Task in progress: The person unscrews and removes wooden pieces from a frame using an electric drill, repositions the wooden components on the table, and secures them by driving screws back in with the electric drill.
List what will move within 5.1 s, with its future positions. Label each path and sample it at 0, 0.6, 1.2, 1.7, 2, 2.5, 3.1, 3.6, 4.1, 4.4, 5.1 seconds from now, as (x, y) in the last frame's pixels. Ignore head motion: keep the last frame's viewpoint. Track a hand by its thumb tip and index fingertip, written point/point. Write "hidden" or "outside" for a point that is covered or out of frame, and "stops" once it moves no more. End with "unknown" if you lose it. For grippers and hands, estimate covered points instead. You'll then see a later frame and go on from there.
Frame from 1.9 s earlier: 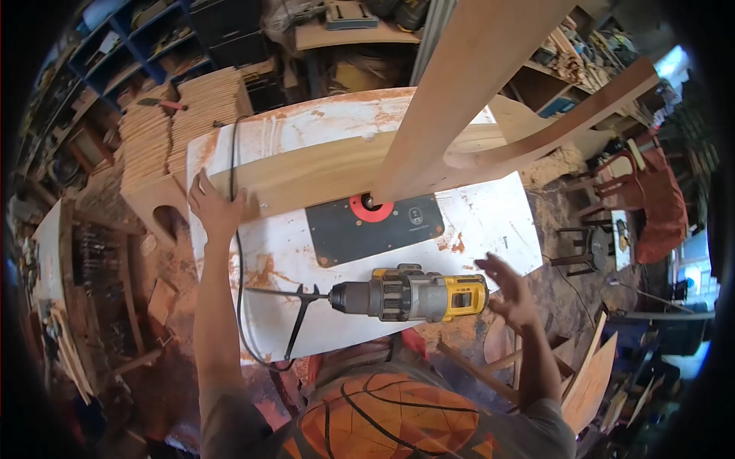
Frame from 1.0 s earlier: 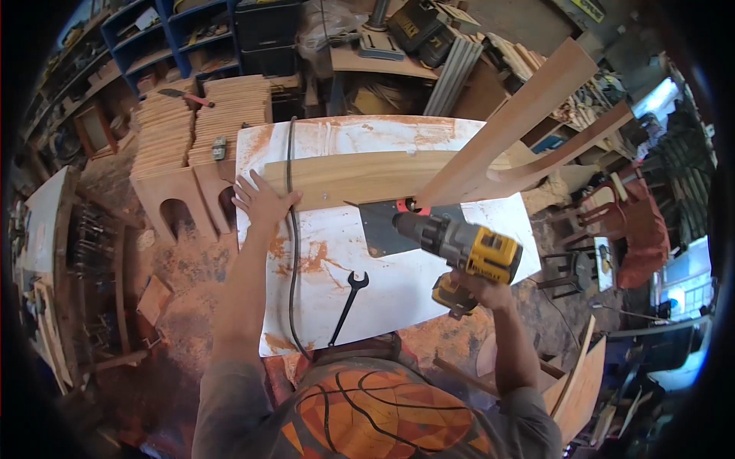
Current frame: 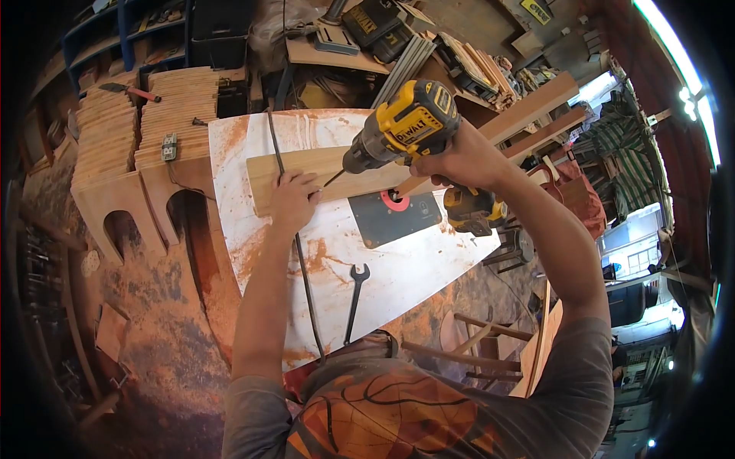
yellow DeWalt cordless drill: (404, 129) (396, 128) (394, 126) (391, 126) (384, 115) (377, 110) (373, 109) (369, 110) (366, 116) stops
right hand: (418, 170)/(415, 151) (408, 169)/(405, 151) (405, 167)/(403, 148) (405, 168)/(402, 145) (405, 156)/(402, 141) (404, 149)/(398, 139) (402, 146)/(397, 137) (405, 144)/(399, 138) (401, 145)/(396, 138) (404, 145)/(387, 137) (402, 141)/(387, 132)

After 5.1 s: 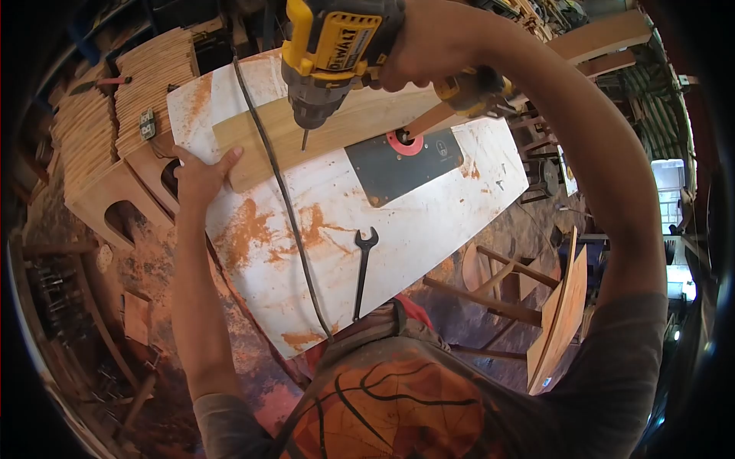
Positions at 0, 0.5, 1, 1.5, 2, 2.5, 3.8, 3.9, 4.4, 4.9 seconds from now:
yellow DeWalt cordless drill: (339, 48) (340, 33) (357, 25) (366, 59) (386, 57) (343, 47) (581, 382) (584, 378) (573, 386) (567, 405)
long wooden strip: (560, 301) (560, 301) (560, 301) (560, 301) (560, 301) (560, 301) (560, 301) (560, 301) (557, 318) (544, 318)
left hand: (242, 153)/(178, 146) (382, 38)/outside (414, 30)/outside (406, 2)/outside (396, 0)/outside unknown
right hand: (400, 82)/(378, 68) (397, 88)/(385, 77) (411, 93)/(388, 74) (412, 100)/(390, 85) (417, 109)/(406, 95) (390, 100)/(378, 90) (576, 371)/(575, 372) (580, 368)/(577, 369) (572, 374)/(568, 373) (565, 395)/(563, 394)

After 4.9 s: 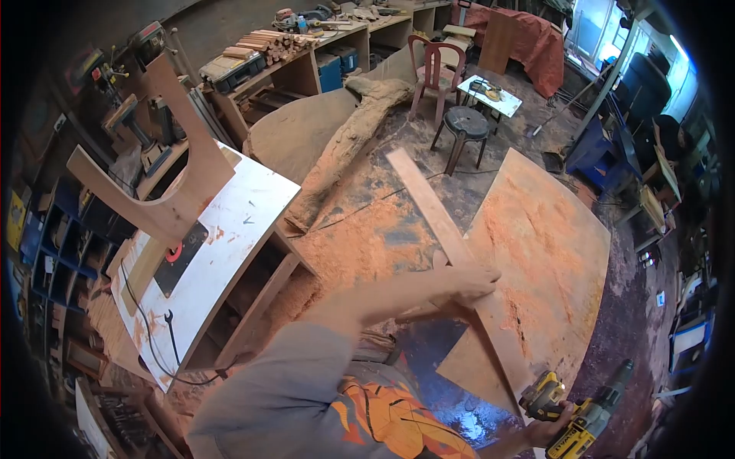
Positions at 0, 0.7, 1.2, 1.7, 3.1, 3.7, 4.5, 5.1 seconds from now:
yellow DeWalt cordless drill: (586, 425) (594, 341) (540, 168) (506, 65) (405, 34) (410, 25) (386, 18) (309, 44)
long wooden strip: (482, 296) (424, 180) (364, 85) (364, 65) (324, 203) stops
short wooden slat: hidden hidden hidden hidden (329, 18) (330, 16) (336, 39) (314, 128)
left hand: (475, 306)/(482, 290) (411, 198)/(403, 166) (387, 68)/(375, 55) (346, 92)/(335, 82) (345, 54)/(338, 60) (345, 22)/(343, 23) (365, 60)/(355, 61) (340, 119)/(335, 130)
right hand: (573, 407)/(569, 406) (585, 333)/(581, 331) (547, 187)/(550, 186) (509, 90)/(511, 85) (410, 54)/(416, 53) (416, 43)/(418, 43) (386, 31)/(386, 32) (310, 61)/(306, 60)

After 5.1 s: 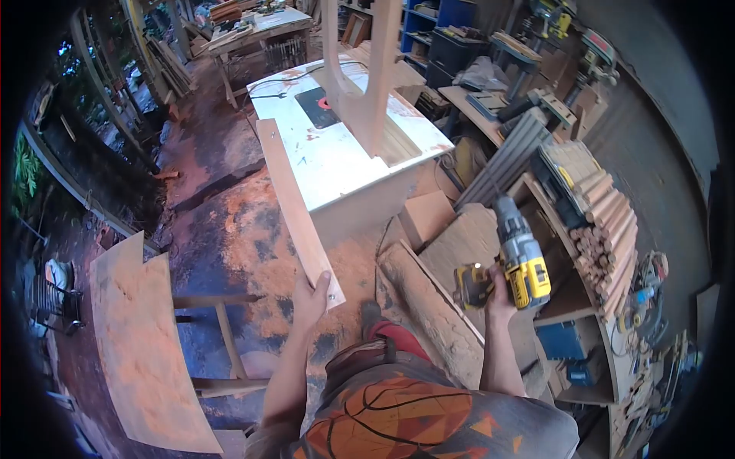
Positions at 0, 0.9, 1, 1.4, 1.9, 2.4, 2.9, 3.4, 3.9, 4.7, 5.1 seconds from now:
yellow DeWalt cordless drill: (520, 262) (435, 94) (438, 93) (439, 92) (434, 98) (428, 93) (422, 74) stops
U-shaped wooden frame: (356, 115) (356, 115) (356, 115) (356, 115) (356, 115) (356, 115) (356, 115) (364, 118) (363, 127) stops
short wooden slat: (296, 218) (341, 124) (342, 126) (344, 132) (344, 132) (346, 138) (345, 136) (348, 138) (345, 123) (331, 115) (327, 112)
left hand: (325, 272)/(318, 261) (359, 156)/(345, 154) (356, 154)/(340, 152) (356, 143)/(334, 131) (356, 143)/(334, 131) (356, 145)/(334, 132) (354, 144)/(332, 130) (358, 150)/(337, 132) unknown
right hand: (494, 269)/(502, 262) (417, 99)/(425, 97) (422, 99)/(426, 100) (426, 101)/(429, 104) (416, 109)/(420, 110) (416, 113)/(421, 108) (392, 120)/(405, 106) (369, 117)/(372, 115) (373, 169)/(385, 158) (359, 162)/(367, 152) (362, 153)/(376, 145)

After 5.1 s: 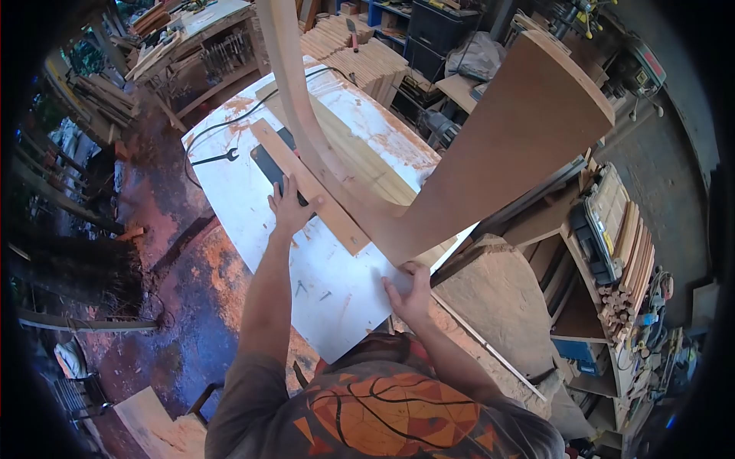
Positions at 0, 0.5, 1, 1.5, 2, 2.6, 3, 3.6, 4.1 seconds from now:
short wooden slat: (308, 186) (309, 187) (308, 186) (309, 188) (285, 199) (272, 285) (317, 201) (320, 200) (314, 195)
left hand: (323, 201)/(290, 177) (327, 212)/(289, 176) (327, 222)/(291, 177) (327, 189)/(290, 178) (289, 190)/(257, 185) (230, 287)/(244, 263) (300, 201)/(297, 176) (339, 237)/(304, 188) (332, 228)/(297, 183)
right hand: (387, 280)/(406, 265) (390, 259)/(399, 247) (389, 260)/(396, 247) (392, 259)/(400, 244) (393, 261)/(400, 248) (393, 262)/(398, 250) (391, 263)/(397, 249) (392, 263)/(399, 245) (380, 264)/(406, 242)

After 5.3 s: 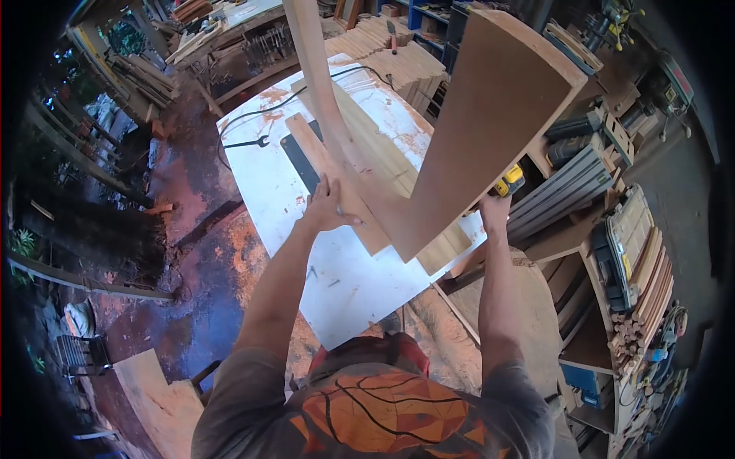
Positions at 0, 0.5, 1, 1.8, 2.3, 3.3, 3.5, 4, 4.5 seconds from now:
yellow DeWalt cordless drill: (506, 180) (522, 274) (431, 432) (296, 194) (299, 164) (305, 161) (302, 161) (309, 167) (316, 166)
short wooden slat: (335, 184) (329, 181) (325, 176) stops
left hand: (359, 226)/(333, 179) (356, 221)/(340, 186) (347, 227)/(353, 209) (345, 223)/(351, 208) stops
right hand: (472, 184)/(481, 177) (509, 258)/(520, 258) (403, 433)/(424, 428) (297, 243)/(336, 226) (305, 216)/(336, 208) (306, 216)/(339, 206) (301, 212)/(337, 200) (309, 221)/(345, 209) (314, 222)/(348, 208)

